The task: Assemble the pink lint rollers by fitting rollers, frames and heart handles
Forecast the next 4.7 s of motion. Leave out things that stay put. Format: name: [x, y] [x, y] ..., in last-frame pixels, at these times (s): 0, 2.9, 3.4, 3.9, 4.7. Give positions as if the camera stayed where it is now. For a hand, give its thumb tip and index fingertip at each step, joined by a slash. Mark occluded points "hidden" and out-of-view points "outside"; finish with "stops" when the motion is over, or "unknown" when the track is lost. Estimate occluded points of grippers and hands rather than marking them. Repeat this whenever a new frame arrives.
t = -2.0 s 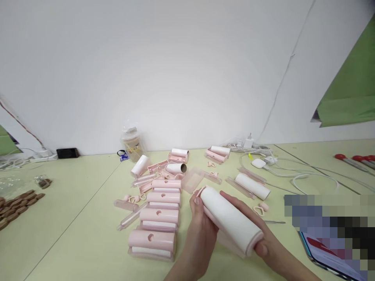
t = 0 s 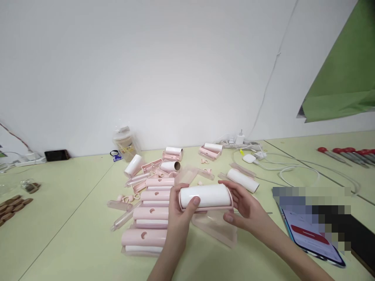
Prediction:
white lint roll: [205, 196] [196, 207] [196, 207] [191, 201] [181, 205]
pink roller frame: [207, 208] [199, 198] [199, 198] [191, 192] [183, 196]
translucent roller cover: [214, 228] [214, 228] [214, 228] [186, 209] [183, 205]
white lint roll: [213, 147] [214, 150] [225, 149] [220, 167] [206, 216]
pink roller frame: [209, 154] [212, 158] [228, 165] [228, 189] [228, 265]
right hand: [220, 209]/[218, 188] [213, 154]/[213, 151] [222, 160]/[225, 146] unknown

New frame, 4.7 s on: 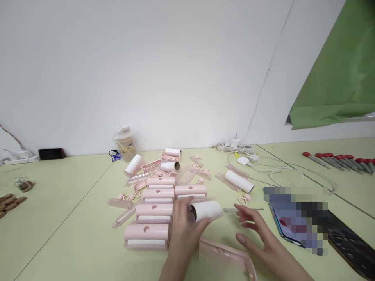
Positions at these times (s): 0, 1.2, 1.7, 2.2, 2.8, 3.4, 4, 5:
white lint roll: [206, 211] [225, 185] [225, 185] [225, 185] [225, 185] [225, 185] [223, 186] [200, 198]
translucent roller cover: hidden [204, 203] [217, 212] [217, 210] [216, 215] [225, 216] stops
round pink end cap: hidden [204, 205] hidden hidden [264, 228] [251, 191] [224, 177] [202, 174]
left hand: [203, 216]/[194, 199] [205, 208]/[192, 189] [226, 216]/[229, 191] [227, 216]/[230, 191] [211, 223]/[207, 204] [236, 210]/[228, 192] [221, 218]/[225, 204] [203, 193]/[209, 197]
right hand: [238, 232]/[236, 207] [237, 176]/[234, 173] [217, 190]/[206, 194] unknown

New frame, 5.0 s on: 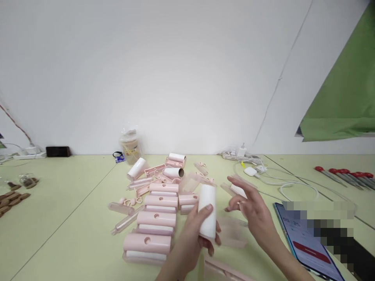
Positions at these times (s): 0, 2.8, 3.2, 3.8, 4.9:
white lint roll: [207, 211] [228, 222] [221, 215] [218, 214] [209, 227]
pink roller frame: [227, 272] [223, 244] [215, 235] [218, 230] [215, 245]
left hand: [210, 206]/[215, 209] [199, 204]/[201, 206] [199, 207]/[191, 203] [192, 204]/[187, 204] [205, 207]/[197, 211]
right hand: [238, 201]/[228, 183] [261, 241]/[219, 206] [247, 225]/[217, 210] [243, 221]/[220, 217] [234, 230]/[245, 234]

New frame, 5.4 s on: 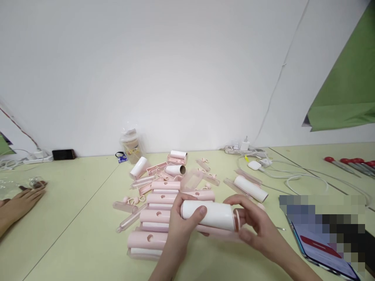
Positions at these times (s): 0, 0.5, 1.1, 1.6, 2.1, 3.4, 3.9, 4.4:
white lint roll: [208, 214] [240, 198] [236, 244] [235, 251] [196, 226] [194, 207] stops
pink roller frame: [214, 232] [255, 202] [236, 231] [233, 239] [198, 215] [194, 199] stops
translucent roller cover: hidden [229, 229] [240, 257] [235, 260] [196, 231] [194, 212] stops
translucent roller cover: [191, 180] [191, 180] [191, 180] [191, 180] [191, 180] [187, 182] [189, 171] [224, 235]
left hand: [205, 205]/[194, 203] [222, 243]/[220, 212] [236, 263]/[213, 211] [233, 275]/[224, 216] [233, 272]/[231, 272] [218, 237]/[211, 220] [214, 228]/[211, 227] [228, 243]/[226, 229]
right hand: [229, 226]/[225, 208] [252, 194]/[248, 179] [238, 237]/[216, 219] [235, 269]/[214, 235] [199, 233]/[185, 213] [192, 189]/[194, 181] [193, 180]/[196, 170] [239, 240]/[217, 207]

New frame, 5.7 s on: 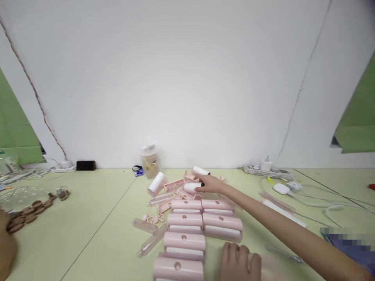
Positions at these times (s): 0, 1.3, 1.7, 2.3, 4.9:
white lint roll: [193, 188] hidden hidden hidden [248, 246]
white lint roll: [281, 213] [280, 210] [259, 223] stops
round pink end cap: hidden hidden hidden [273, 209] [261, 275]
right hand: [195, 182]/[194, 179] [275, 204]/[274, 199] [249, 212]/[250, 211] [271, 201]/[268, 209] [266, 274]/[258, 265]

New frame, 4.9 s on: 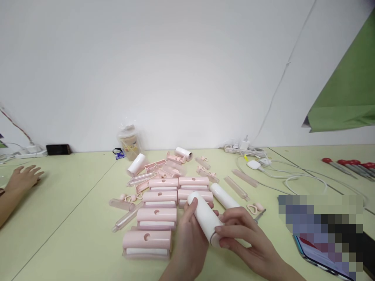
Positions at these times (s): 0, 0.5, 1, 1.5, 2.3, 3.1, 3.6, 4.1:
white lint roll: [207, 219] [217, 234] [228, 234] [254, 204] [263, 224] [218, 222] [221, 209] [214, 224]
pink roller frame: [142, 187] [142, 187] [142, 187] [141, 187] [218, 242] [221, 233] [223, 228] [218, 237]
round pink end cap: [217, 240] [223, 267] [241, 247] [259, 229] [295, 260] [243, 238] [249, 211] [236, 235]
left hand: [196, 197]/[206, 203] [209, 207]/[211, 205] [223, 214]/[199, 191] [140, 189]/[134, 188] [196, 186]/[214, 201] unknown
right hand: [224, 237]/[216, 232] [220, 260]/[219, 210] [226, 263]/[224, 205] [251, 224]/[254, 185] [314, 276]/[246, 192] [245, 238]/[210, 205] [244, 210]/[236, 220] [235, 229]/[246, 231]

